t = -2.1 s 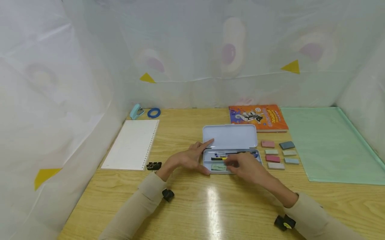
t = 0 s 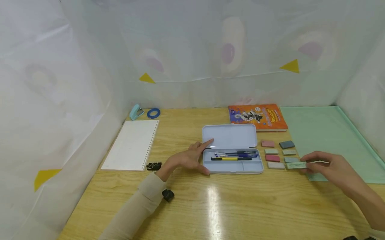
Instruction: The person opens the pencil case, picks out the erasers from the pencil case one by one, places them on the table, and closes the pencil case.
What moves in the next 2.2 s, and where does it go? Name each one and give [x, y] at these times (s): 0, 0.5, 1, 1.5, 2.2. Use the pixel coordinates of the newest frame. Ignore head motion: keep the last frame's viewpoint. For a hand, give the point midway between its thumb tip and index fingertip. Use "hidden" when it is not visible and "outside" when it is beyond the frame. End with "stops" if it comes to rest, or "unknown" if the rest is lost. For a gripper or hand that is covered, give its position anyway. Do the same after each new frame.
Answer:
left hand: [214, 155] [213, 155] [213, 155] [208, 152] [207, 164]
right hand: [304, 162] [304, 164] [306, 151] [269, 130] [259, 133]

